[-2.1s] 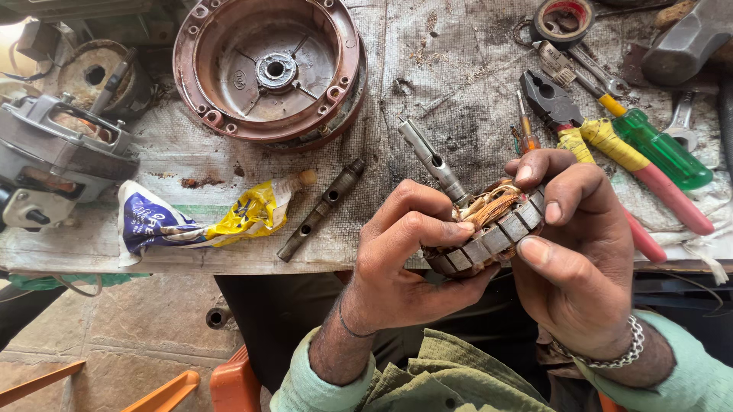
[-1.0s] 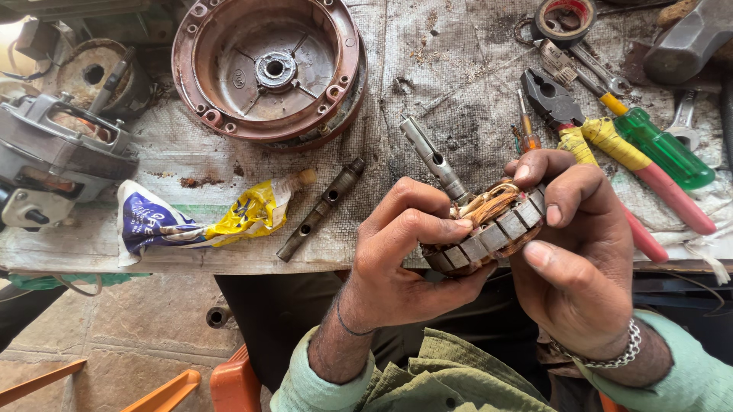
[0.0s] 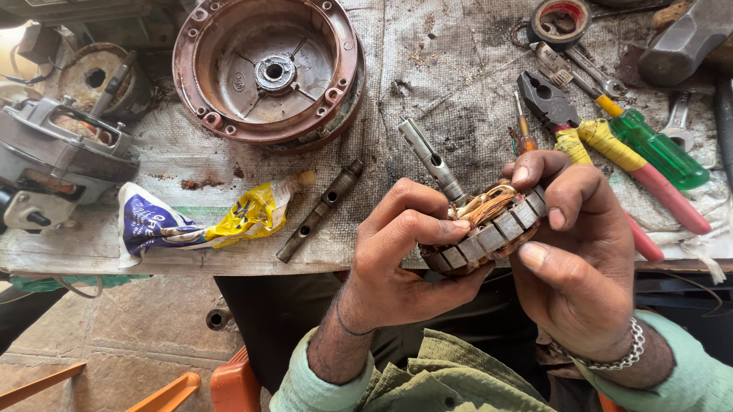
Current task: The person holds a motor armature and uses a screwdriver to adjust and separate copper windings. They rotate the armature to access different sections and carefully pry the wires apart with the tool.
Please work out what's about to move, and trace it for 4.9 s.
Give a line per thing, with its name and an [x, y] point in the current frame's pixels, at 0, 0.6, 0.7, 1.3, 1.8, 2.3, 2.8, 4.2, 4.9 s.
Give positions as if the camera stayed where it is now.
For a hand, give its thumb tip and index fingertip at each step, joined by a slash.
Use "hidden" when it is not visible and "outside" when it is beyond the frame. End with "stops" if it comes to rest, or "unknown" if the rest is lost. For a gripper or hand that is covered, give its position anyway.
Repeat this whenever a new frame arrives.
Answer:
copper-wound motor armature with steel shaft: [482, 228] [482, 229] [481, 230] [483, 230] [478, 222] [479, 217] [479, 214] [466, 207] [465, 206]
left hand: [485, 271]/[457, 231] [486, 273]/[461, 232] [486, 273]/[459, 234] [486, 270]/[460, 233] [470, 264]/[451, 220] [469, 255]/[453, 211] [467, 252]/[452, 208] [455, 243]/[445, 193] [454, 242]/[446, 191]
right hand: [526, 254]/[560, 228] [528, 256]/[562, 232] [528, 258]/[561, 231] [527, 259]/[565, 240] [522, 253]/[542, 217] [510, 250]/[514, 230] [510, 238]/[517, 226] [532, 234]/[506, 204] [513, 239]/[501, 227]

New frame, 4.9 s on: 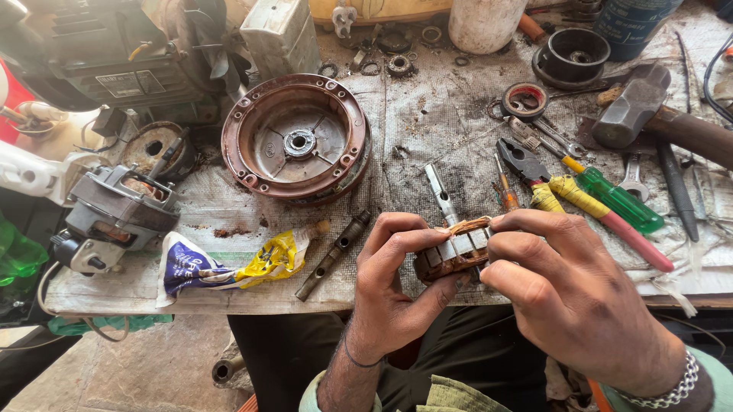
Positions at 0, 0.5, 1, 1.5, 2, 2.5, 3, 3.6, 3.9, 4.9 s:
copper-wound motor armature with steel shaft: [460, 248] [465, 250] [467, 253] [472, 258] [473, 259] [473, 257] [475, 259] [477, 260] [473, 262] [467, 246]
left hand: [453, 283]/[443, 236] [455, 283]/[447, 235] [461, 286]/[450, 240] [468, 290]/[450, 249] [471, 291]/[456, 247] [474, 290]/[456, 245] [477, 296]/[460, 248] [475, 297]/[460, 251] [473, 297]/[457, 250] [474, 279]/[476, 254]
right hand: [507, 279]/[492, 266] [504, 274]/[542, 288] [505, 276]/[558, 288] [514, 282]/[523, 278] [502, 289]/[569, 307] [493, 276]/[569, 297] [507, 274]/[560, 301] [505, 266]/[569, 282] [507, 294]/[590, 310] [502, 267]/[530, 226]

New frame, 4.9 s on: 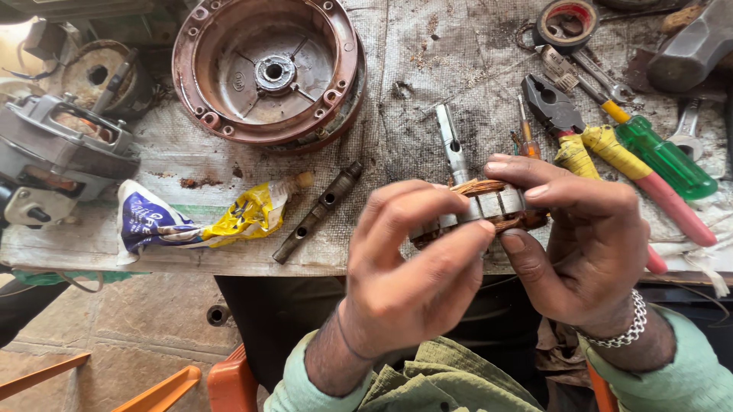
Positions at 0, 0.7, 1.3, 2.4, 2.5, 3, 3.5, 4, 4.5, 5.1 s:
copper-wound motor armature with steel shaft: [474, 209] [474, 212] [479, 223] [482, 246] [481, 250] stops
left hand: [478, 248]/[485, 221] [479, 241]/[461, 232] [480, 266]/[471, 175] [480, 282]/[480, 220] [477, 287]/[480, 220] [475, 299]/[464, 230] [475, 308]/[485, 239] [473, 304]/[486, 238] [474, 300]/[491, 239] [476, 301]/[487, 230]
right hand: [510, 234]/[550, 189] [501, 244]/[572, 197] [509, 248]/[534, 169] [513, 276]/[513, 208] [504, 279]/[514, 207] [506, 296]/[540, 227] [506, 295]/[558, 223] [503, 291]/[552, 225] [501, 285]/[525, 225] [498, 281]/[533, 215]

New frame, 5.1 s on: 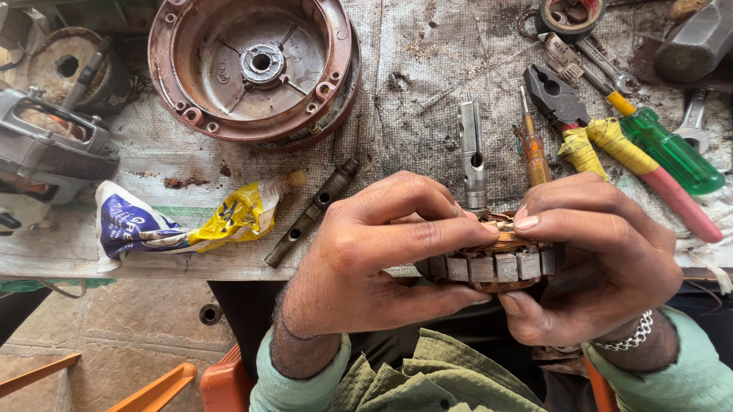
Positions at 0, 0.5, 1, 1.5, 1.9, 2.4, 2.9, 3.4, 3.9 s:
left hand: [478, 302]/[489, 230] [476, 303]/[482, 233] [479, 297]/[486, 235] [479, 294]/[475, 226] [478, 298]/[475, 228] [477, 307]/[477, 239] [480, 302]/[475, 237] [473, 303]/[467, 248] [474, 307]/[481, 237]
right hand: [500, 280]/[536, 212] [499, 281]/[539, 214] [503, 282]/[535, 214] [502, 284]/[549, 215] [514, 290]/[543, 223] [518, 306]/[530, 236] [500, 282]/[530, 233] [498, 287]/[543, 233] [500, 295]/[581, 227]

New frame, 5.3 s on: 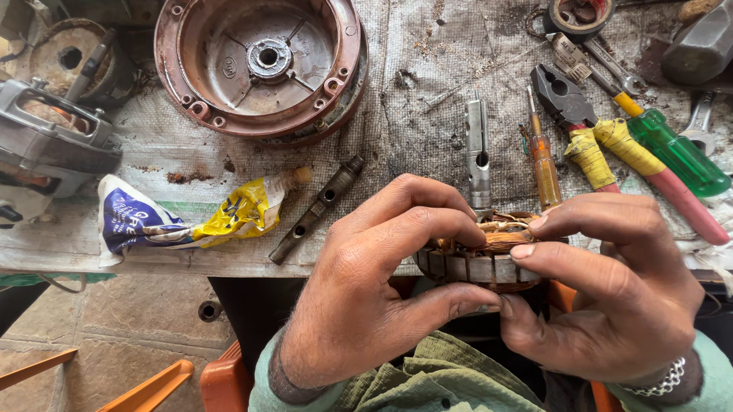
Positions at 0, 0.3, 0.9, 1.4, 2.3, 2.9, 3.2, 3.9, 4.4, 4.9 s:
copper-wound motor armature with steel shaft: [486, 250] [487, 250] [487, 246] [489, 244] [493, 225] [493, 266] [494, 268] [495, 265] [502, 255] [473, 246]
left hand: [493, 310]/[475, 233] [492, 307]/[481, 233] [497, 302]/[480, 227] [496, 293]/[479, 231] [459, 270]/[450, 196] [443, 299]/[446, 254] [439, 298]/[443, 257] [438, 297]/[448, 250] [458, 282]/[462, 236] [450, 326]/[462, 273]
right hand: [495, 297]/[530, 246] [499, 293]/[526, 242] [496, 291]/[530, 236] [499, 279]/[553, 211] [519, 251]/[543, 183] [485, 324]/[511, 256] [483, 326]/[510, 260] [486, 324]/[513, 256] [494, 309]/[532, 237] [518, 293]/[560, 256]

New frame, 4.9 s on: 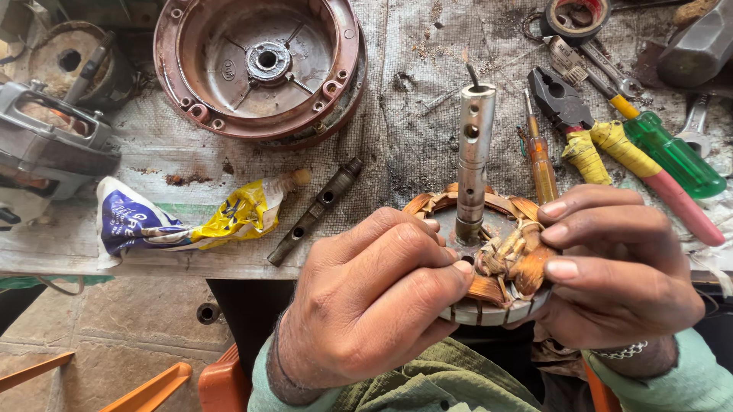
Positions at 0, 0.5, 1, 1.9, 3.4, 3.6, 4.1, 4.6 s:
copper-wound motor armature with steel shaft: [472, 247] [468, 239] [464, 243] [462, 248] [467, 244] [466, 241] [468, 229] [489, 224]
left hand: [449, 327]/[461, 274] [454, 303]/[463, 266] [455, 304]/[464, 266] [454, 310]/[466, 272] [451, 287]/[456, 232] [464, 281]/[447, 221] [468, 273]/[451, 204] [512, 266]/[492, 201]
right hand: [517, 294]/[559, 257] [508, 289]/[549, 265] [509, 294]/[546, 261] [507, 305]/[552, 270] [504, 288]/[553, 223] [509, 276]/[556, 213] [516, 255]/[549, 195] [550, 246]/[555, 190]

